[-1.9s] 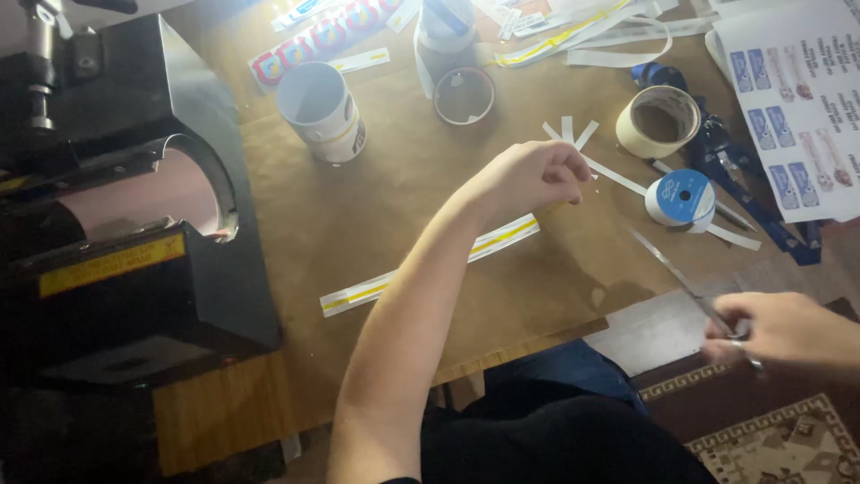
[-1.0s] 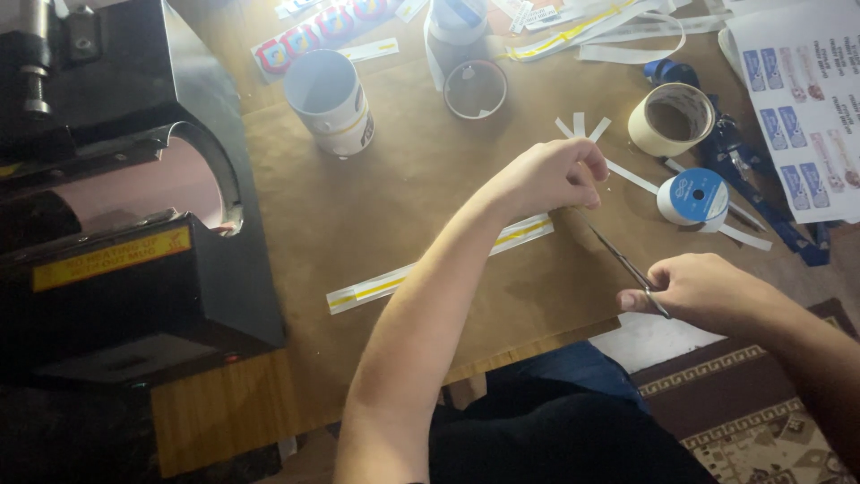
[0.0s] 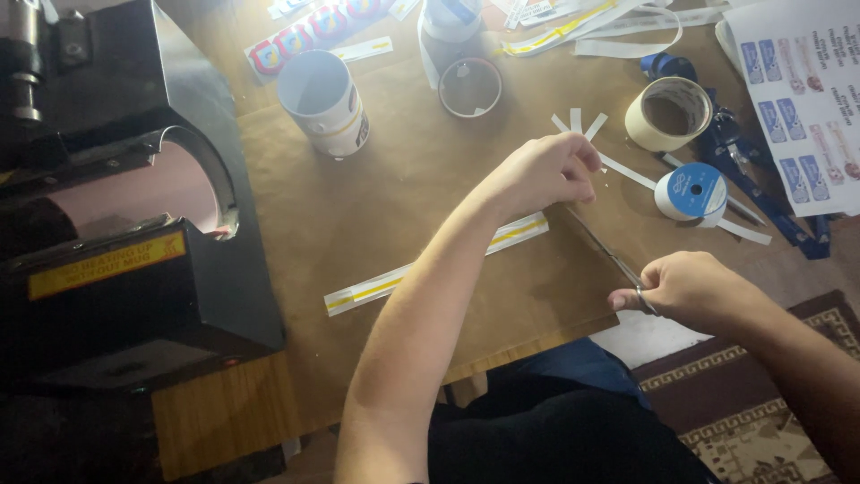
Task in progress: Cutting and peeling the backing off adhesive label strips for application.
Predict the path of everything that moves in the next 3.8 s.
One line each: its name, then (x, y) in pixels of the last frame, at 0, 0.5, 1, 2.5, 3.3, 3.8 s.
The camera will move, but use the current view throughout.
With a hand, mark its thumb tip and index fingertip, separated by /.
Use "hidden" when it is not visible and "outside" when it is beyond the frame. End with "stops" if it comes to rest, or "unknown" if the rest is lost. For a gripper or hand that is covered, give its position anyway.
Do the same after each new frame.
metal scissors: (618, 262) (668, 243) (641, 238) stops
small yellow tape piece: hidden hidden (597, 221) (594, 236) (513, 230) (510, 231)
left hand: (582, 192)/(593, 176) (604, 129)/(604, 130) (582, 173)/(602, 169) (518, 273)/(500, 248) (535, 302)/(490, 249) (543, 301)/(492, 247)
right hand: (604, 298)/(675, 298) (653, 289)/(726, 316) (680, 236)/(676, 221) (604, 249)/(615, 247) (521, 237)/(523, 236) (511, 236)/(515, 233)

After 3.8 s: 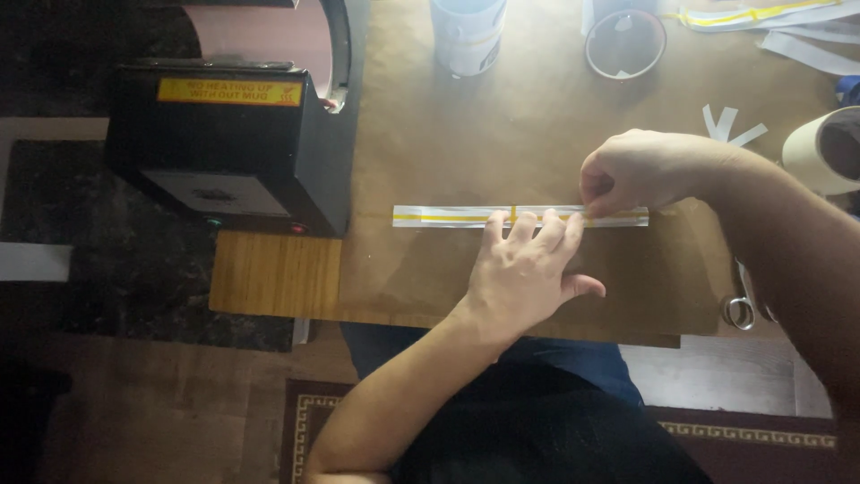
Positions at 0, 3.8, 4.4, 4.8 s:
metal scissors: (740, 276) (600, 283) (514, 350) (446, 340)
white strip with yellow tape: (520, 216) (545, 236) (508, 231) (505, 237)
small yellow tape piece: (587, 215) (570, 198) stops
left hand: (604, 289)/(576, 216) (423, 214)/(424, 203) (367, 262)/(383, 257) (362, 254)/(379, 261)
right hand: (597, 214)/(601, 213) (646, 318)/(659, 284) (543, 411)/(567, 397) (478, 376)/(498, 407)

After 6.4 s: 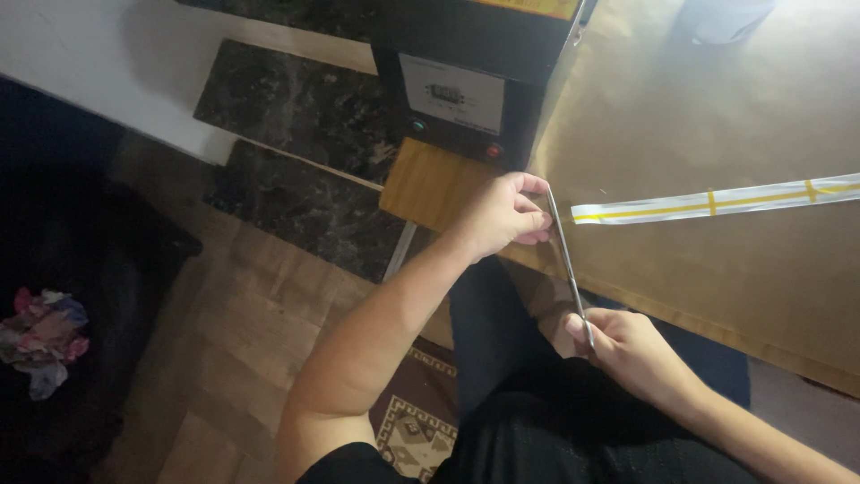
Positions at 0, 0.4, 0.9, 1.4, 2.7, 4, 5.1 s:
metal scissors: (571, 278) (588, 304) (759, 294) (746, 287) stops
small yellow tape piece: hidden hidden (602, 249) (650, 276) (621, 205) (714, 166) (678, 191)
left hand: (549, 219)/(549, 195) (533, 238)/(536, 202) (560, 223)/(580, 220) (616, 292)/(629, 244) (632, 289)/(615, 228) (648, 293)/(627, 214) (714, 318)/(689, 228)
right hand: (569, 318)/(595, 354) (606, 362)/(656, 375) (848, 288)/(834, 306) (650, 287)/(657, 279) (631, 208)/(628, 217) (750, 192)/(732, 176) (733, 246)/(691, 208)

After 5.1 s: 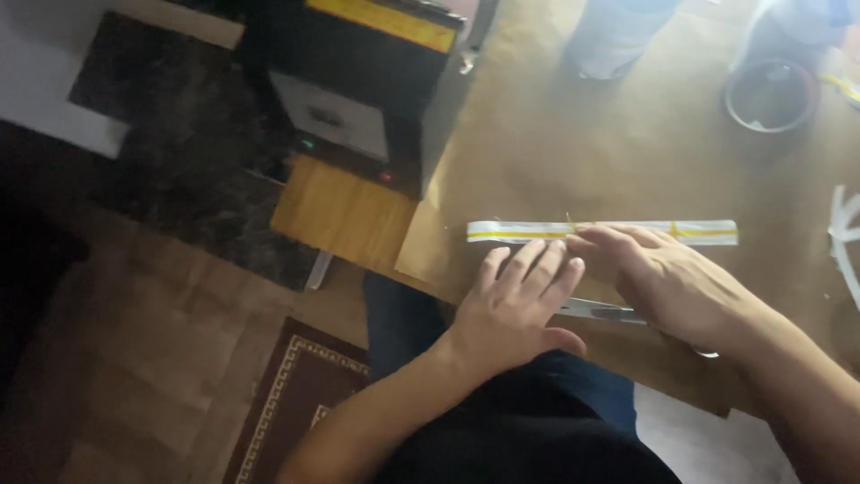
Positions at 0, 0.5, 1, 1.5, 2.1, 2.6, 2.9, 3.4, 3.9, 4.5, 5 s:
small yellow tape piece: (570, 221) (565, 228) (562, 229) (562, 228) (558, 227) (557, 222) (559, 223) (560, 226) (557, 222) (529, 228) (507, 233)
left hand: (594, 351)/(575, 261) (585, 348)/(567, 257) (564, 333)/(531, 245) (562, 328)/(528, 245) (559, 325)/(528, 241) (570, 338)/(536, 241) (551, 332)/(518, 239) (550, 339)/(531, 244) (538, 341)/(516, 244) (528, 326)/(504, 251) (520, 331)/(502, 253)
right hand: (615, 276)/(581, 237) (606, 280)/(569, 241) (594, 250)/(556, 242) (584, 240)/(562, 239) (568, 234)/(568, 236) (572, 233)/(558, 240) (585, 231)/(562, 236) (588, 233)/(566, 241) (611, 277)/(573, 229) (547, 246)/(554, 253) (507, 229)/(507, 232)

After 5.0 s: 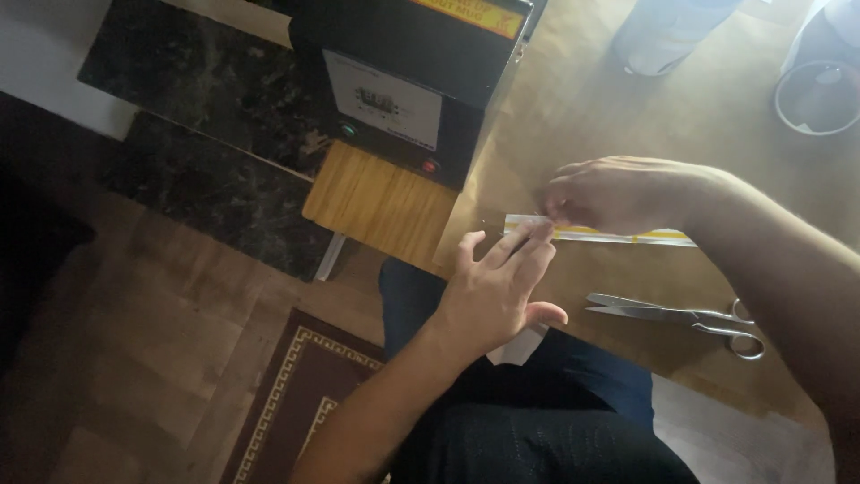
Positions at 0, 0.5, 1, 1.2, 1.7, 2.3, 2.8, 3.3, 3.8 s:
left hand: (568, 323)/(552, 244) (576, 296)/(565, 235) (580, 295)/(560, 236) (579, 295)/(560, 238) (579, 292)/(560, 231) (583, 323)/(566, 244) (533, 294)/(532, 255) (516, 270)/(522, 241) (486, 297)/(491, 274)
right hand: (556, 220)/(553, 223) (552, 213)/(545, 220) (603, 251)/(557, 239) (600, 252)/(552, 235) (587, 242)/(553, 234) (616, 230)/(598, 241) outside (849, 266)/(836, 234) (702, 338)/(698, 314)

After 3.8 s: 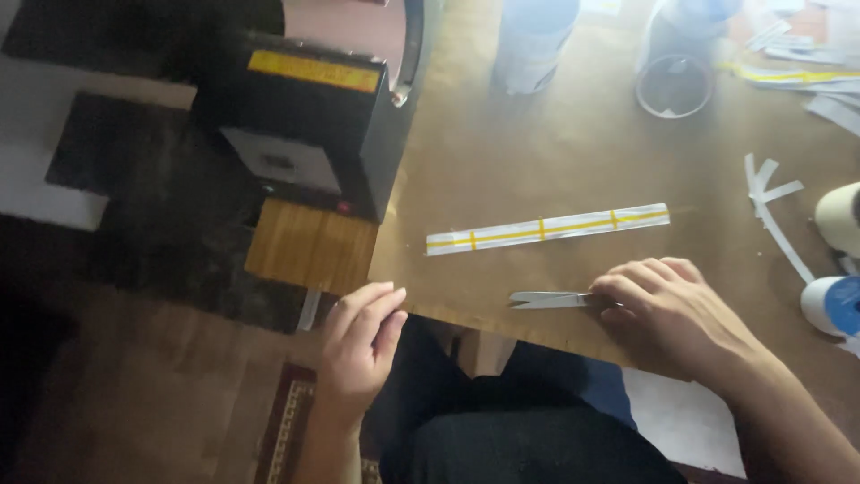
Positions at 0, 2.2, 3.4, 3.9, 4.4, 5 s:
white printed mug: (535, 40) (535, 40) (545, 51) (543, 51) (553, 72) (587, 76)
left hand: (399, 313)/(400, 292) (441, 309)/(445, 291) (456, 307)/(460, 291) (472, 325)/(477, 309) (466, 329)/(471, 313) (625, 12)/outside
right hand: (611, 314)/(603, 292) (763, 131)/(735, 123) (582, 25)/(594, 32) (573, 39)/(574, 47) (585, 83)/(595, 36) (607, 122)/(605, 148)

